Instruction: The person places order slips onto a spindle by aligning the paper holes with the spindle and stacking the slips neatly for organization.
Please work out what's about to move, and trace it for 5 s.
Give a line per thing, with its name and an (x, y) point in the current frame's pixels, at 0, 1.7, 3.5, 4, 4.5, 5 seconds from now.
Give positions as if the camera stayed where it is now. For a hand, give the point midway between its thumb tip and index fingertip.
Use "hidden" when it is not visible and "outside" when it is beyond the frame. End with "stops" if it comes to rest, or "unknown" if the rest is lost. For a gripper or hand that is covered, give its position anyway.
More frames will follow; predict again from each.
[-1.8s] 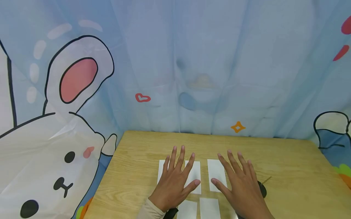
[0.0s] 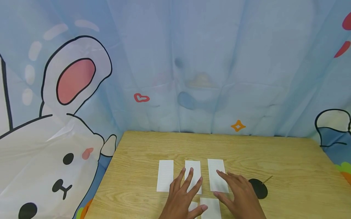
left hand: (214, 188) (213, 196) (220, 197) (220, 198) (221, 198) (222, 201)
right hand: (224, 180) (223, 201) outside stops

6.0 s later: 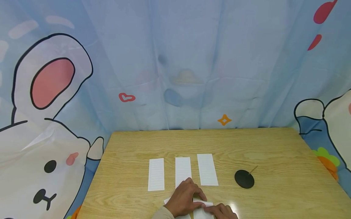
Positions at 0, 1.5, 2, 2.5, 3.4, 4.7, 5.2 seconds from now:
white paper order slip: (202, 213) (204, 207) (206, 204) (209, 200) (218, 194) (224, 195) (231, 191)
left hand: (215, 200) (213, 193) (212, 188) (210, 184) (213, 185) (220, 189) (225, 184)

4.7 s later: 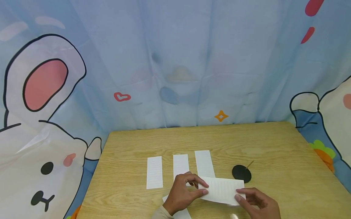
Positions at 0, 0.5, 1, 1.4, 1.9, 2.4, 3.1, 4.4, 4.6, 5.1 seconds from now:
white paper order slip: (222, 190) (227, 186) (233, 181) (237, 175) (244, 170) (250, 166) (256, 159) (259, 155) (258, 156) (262, 156)
left hand: (217, 185) (222, 180) (225, 175) (228, 172) (234, 169) (240, 165) (246, 158) (251, 153) (251, 153) (254, 153)
right hand: (243, 188) (251, 184) (255, 178) (261, 172) (269, 168) (274, 163) (279, 156) (281, 154) (280, 156) (283, 155)

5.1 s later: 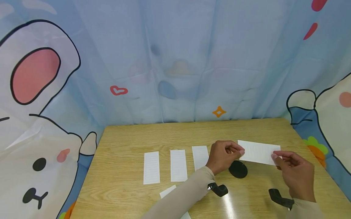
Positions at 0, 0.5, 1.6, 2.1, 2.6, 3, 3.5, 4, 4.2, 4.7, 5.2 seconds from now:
white paper order slip: (259, 153) (257, 153) (252, 159) (249, 162) (247, 165) (245, 165) stops
left hand: (251, 150) (250, 150) (246, 154) (244, 157) (241, 160) (240, 161) stops
right hand: (279, 152) (276, 153) (272, 157) (270, 160) (266, 163) (265, 163) (263, 164) (263, 164) (264, 164) (266, 165) (262, 167)

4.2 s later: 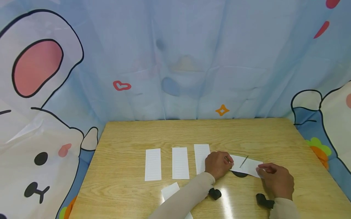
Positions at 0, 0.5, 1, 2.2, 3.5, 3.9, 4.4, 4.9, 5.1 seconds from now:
white paper order slip: (172, 192) (172, 192) (172, 192) (172, 192) (172, 192) (172, 192) (172, 192) (184, 204) (184, 204)
left hand: (240, 161) (241, 162) (241, 163) (225, 171) (192, 175) (186, 176) (183, 179) (183, 182) (183, 182)
right hand: (266, 164) (268, 165) (264, 167) (240, 178) (214, 194) (207, 198) (199, 203) (196, 208) (196, 208)

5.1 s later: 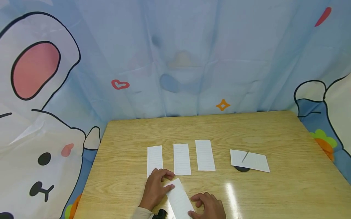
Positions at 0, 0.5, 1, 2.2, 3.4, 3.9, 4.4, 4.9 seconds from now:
white paper order slip: (179, 200) (180, 199) (181, 201) (184, 198) (194, 188) (201, 188) (212, 185) (220, 179)
left hand: (184, 179) (187, 180) (189, 180) (188, 181) (192, 178) (198, 179) (205, 178) (211, 174)
right hand: (198, 203) (199, 204) (198, 204) (201, 202) (214, 193) (222, 189) (233, 184) (240, 178)

